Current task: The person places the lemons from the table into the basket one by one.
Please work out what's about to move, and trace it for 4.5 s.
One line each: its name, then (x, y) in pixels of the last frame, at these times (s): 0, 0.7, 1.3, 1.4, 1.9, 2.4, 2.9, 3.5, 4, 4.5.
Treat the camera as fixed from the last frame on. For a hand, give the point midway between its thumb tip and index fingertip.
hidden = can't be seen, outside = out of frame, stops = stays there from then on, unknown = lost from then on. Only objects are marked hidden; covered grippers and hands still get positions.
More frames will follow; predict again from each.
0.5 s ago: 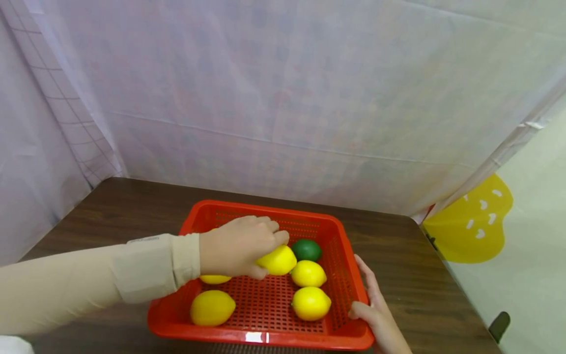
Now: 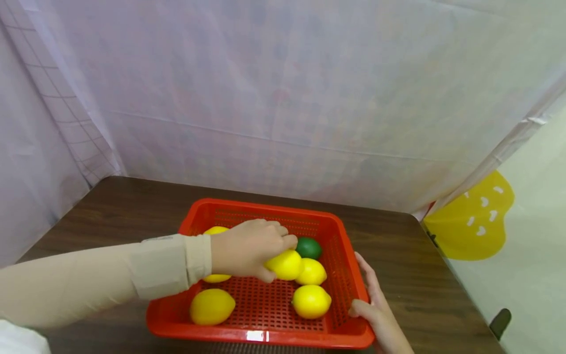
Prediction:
yellow lemon: (284, 264) (298, 289) (309, 303) (311, 307) (309, 315) (300, 316) (297, 317) (296, 316) stops
yellow lemon: (311, 302) (311, 302) (316, 299) (317, 299) (320, 297) stops
left hand: (290, 265) (304, 285) (315, 301) (317, 304) (314, 309) (302, 313) (300, 314) (300, 314) (291, 291) (261, 259)

